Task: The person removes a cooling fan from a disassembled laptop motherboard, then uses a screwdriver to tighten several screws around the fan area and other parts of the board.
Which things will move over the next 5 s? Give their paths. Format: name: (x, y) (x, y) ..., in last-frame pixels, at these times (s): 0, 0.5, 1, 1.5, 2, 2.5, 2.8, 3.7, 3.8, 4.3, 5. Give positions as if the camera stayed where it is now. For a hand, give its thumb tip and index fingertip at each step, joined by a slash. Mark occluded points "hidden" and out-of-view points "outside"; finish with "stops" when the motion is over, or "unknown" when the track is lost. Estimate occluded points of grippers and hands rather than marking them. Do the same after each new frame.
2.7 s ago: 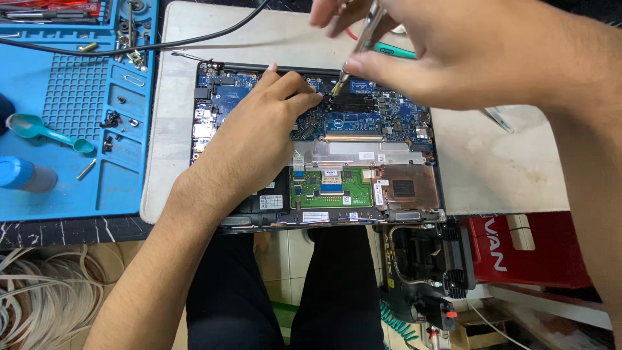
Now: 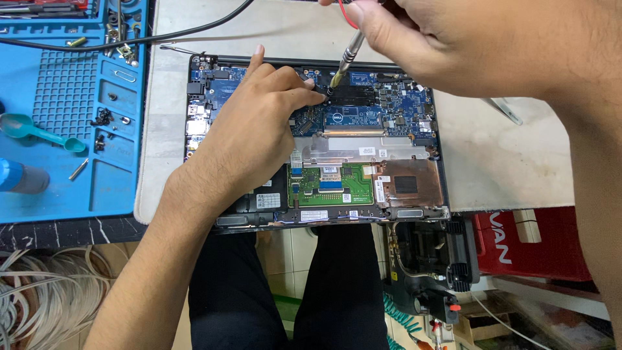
silver precision screwdriver: hidden (359, 36) (361, 31) (351, 34) (357, 31) (367, 25) (373, 30) (366, 32) (368, 33) (398, 41) (130, 80)
left hand: (267, 118)/(321, 95) (269, 119)/(321, 96) (264, 119)/(320, 91) (262, 123)/(319, 88) (264, 124)/(320, 91) (265, 127)/(320, 91) (267, 128)/(321, 92) (264, 128)/(321, 91) (264, 127)/(320, 91) (176, 110)/(209, 53) (42, 136)/(27, 79)

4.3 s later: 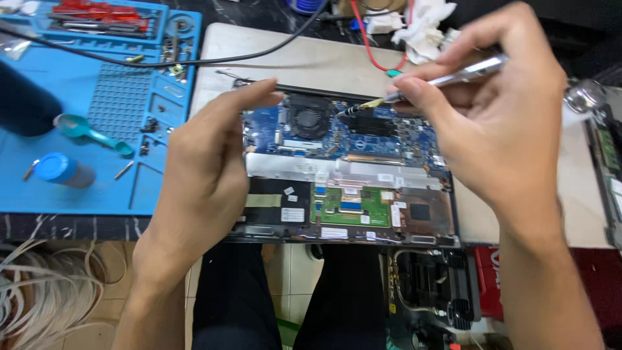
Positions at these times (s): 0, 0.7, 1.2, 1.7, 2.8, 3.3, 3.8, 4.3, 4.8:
silver precision screwdriver: (428, 85) (202, 97) (200, 86) (207, 89) (327, 134) (391, 143) (408, 149) (416, 145) (350, 85)
left hand: (232, 124)/(268, 80) (102, 137)/(102, 87) (117, 128)/(142, 107) (149, 125)/(137, 117) (207, 124)/(211, 84) (277, 131)/(274, 93) (319, 162)/(299, 104) (304, 151)/(286, 94) (240, 153)/(283, 120)
right hand: (394, 78)/(445, 60) (183, 98)/(199, 83) (188, 76)/(205, 68) (194, 83)/(213, 74) (337, 123)/(380, 125) (416, 135)/(452, 144) (441, 141)/(462, 151) (449, 133)/(470, 138) (336, 70)/(370, 34)

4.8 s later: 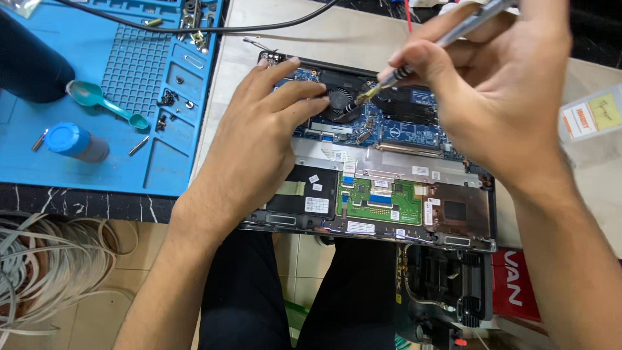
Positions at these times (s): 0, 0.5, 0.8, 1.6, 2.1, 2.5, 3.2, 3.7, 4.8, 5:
silver precision screwdriver: (420, 58) (379, 60) (358, 59) (351, 52) (350, 48) (358, 51) (346, 52) (344, 68) (323, 81) (349, 79)
left hand: (272, 133)/(322, 98) (278, 130)/(322, 102) (273, 134)/(318, 104) (281, 124)/(318, 99) (278, 127)/(319, 99) (276, 130)/(320, 98) (277, 130)/(320, 97) (202, 95)/(211, 67) (173, 96)/(179, 96) (201, 98)/(202, 101)
right hand: (403, 39)/outside (363, 38)/(402, 10) (351, 63)/(370, 62) (329, 67)/(346, 42) (329, 63)/(341, 29) (331, 60)/(352, 21) (322, 57)/(340, 39) (318, 57)/(363, 35) (297, 68)/(335, 62) (334, 56)/(389, 57)

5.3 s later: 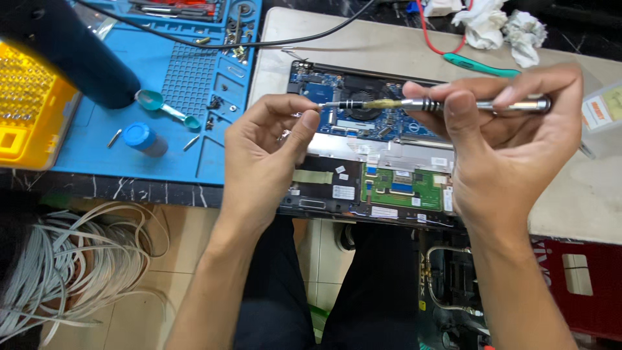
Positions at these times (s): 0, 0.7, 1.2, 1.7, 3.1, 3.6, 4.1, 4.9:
silver precision screwdriver: (435, 105) (471, 123) (458, 124) (468, 130) (435, 124) (492, 132) (514, 135) (474, 28)
left hand: (316, 115)/(314, 111) (364, 123)/(359, 113) (356, 122)/(355, 114) (370, 131)/(368, 125) (226, 105)/(221, 100) (369, 114)/(368, 91) (426, 120)/(432, 119) (344, 109)/(405, 74)
right hand: (454, 86)/(505, 97) (504, 113)/(540, 125) (492, 118)/(529, 126) (501, 122)/(537, 134) (466, 115)/(503, 127) (529, 124)/(558, 141) (560, 131)/(579, 148) (454, 22)/outside

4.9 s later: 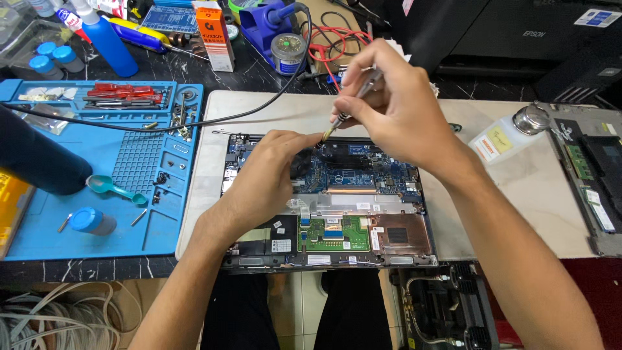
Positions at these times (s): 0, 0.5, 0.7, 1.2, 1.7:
silver precision screwdriver: (350, 105) (334, 104) (333, 106) (324, 108) (322, 109)
right hand: (336, 102)/(348, 85) (320, 102)/(328, 87) (318, 105)/(327, 90) (309, 119)/(316, 106) (312, 119)/(314, 106)

